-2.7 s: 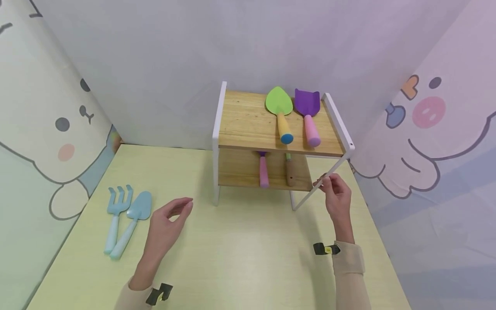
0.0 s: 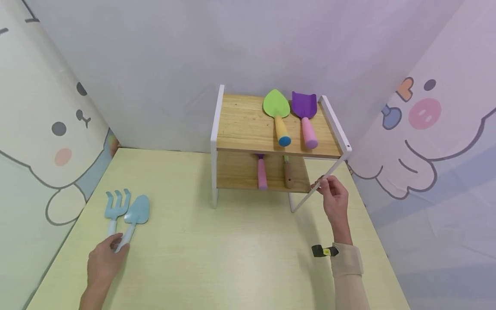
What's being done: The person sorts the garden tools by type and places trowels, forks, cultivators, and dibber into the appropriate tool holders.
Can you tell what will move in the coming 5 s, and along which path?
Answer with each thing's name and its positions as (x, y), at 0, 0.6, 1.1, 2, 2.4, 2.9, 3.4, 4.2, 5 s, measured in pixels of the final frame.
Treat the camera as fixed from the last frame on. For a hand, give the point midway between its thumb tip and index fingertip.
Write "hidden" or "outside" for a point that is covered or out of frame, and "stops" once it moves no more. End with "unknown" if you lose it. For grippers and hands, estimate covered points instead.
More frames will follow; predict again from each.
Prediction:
light blue trowel: (133, 225) (136, 227) (139, 228) (154, 223) (160, 218) (165, 212) (174, 206) (188, 194) (208, 173)
left hand: (118, 243) (127, 244) (133, 243) (148, 241) (154, 238) (160, 234) (169, 231) (182, 221) (200, 203)

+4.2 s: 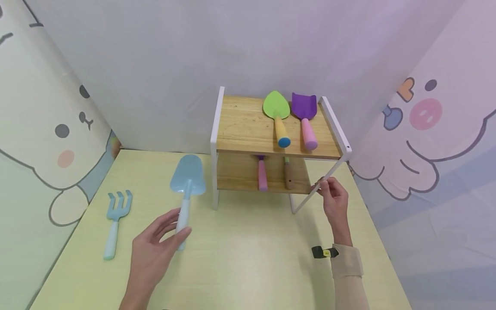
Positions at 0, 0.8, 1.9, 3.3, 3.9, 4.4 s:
light blue trowel: (188, 195) (207, 174) (232, 150) (246, 135) (245, 125) (245, 117)
left hand: (182, 222) (199, 204) (226, 175) (244, 147) (247, 132) (254, 126)

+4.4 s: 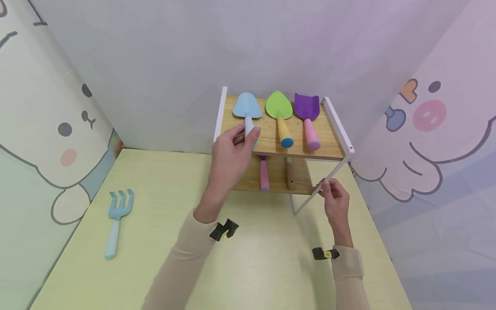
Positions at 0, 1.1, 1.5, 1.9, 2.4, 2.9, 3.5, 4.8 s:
left hand: (257, 126) (252, 132) (246, 140) (239, 149) (228, 164) (217, 176) (204, 189) (172, 208)

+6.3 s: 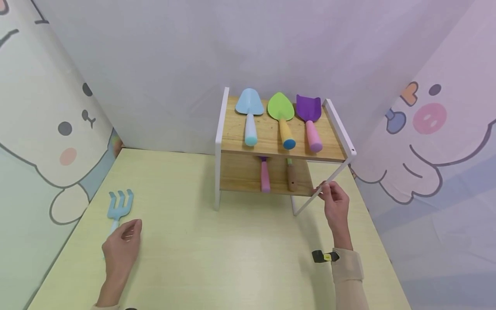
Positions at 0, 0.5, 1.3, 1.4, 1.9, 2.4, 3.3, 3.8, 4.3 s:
light blue garden fork: (116, 221) (116, 221) (116, 221) (116, 221) (116, 221) (118, 223) (123, 226) (131, 226) (137, 224)
left hand: (134, 224) (118, 227) (98, 232) (99, 232) (106, 233) (108, 234) (118, 237) (127, 237) (134, 237)

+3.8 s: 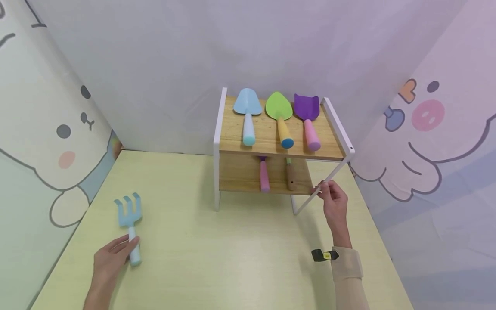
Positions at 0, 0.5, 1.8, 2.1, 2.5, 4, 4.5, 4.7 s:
light blue garden fork: (131, 227) (136, 225) (167, 227) (175, 227) (188, 227) (231, 209) (233, 197) (234, 194)
left hand: (128, 239) (134, 238) (165, 242) (173, 243) (185, 243) (228, 226) (233, 213) (234, 209)

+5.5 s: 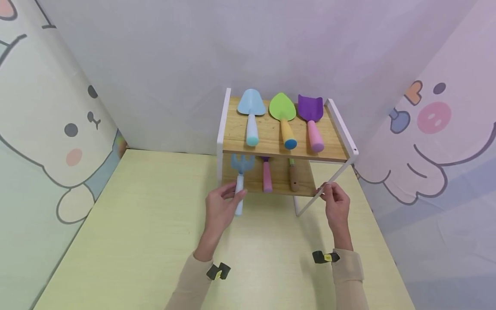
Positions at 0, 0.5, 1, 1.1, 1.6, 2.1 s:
light blue garden fork: (241, 178) (243, 173) (243, 170) (243, 170) (242, 166) (242, 164)
left hand: (243, 190) (247, 180) (248, 181) (248, 181) (246, 178) (243, 175)

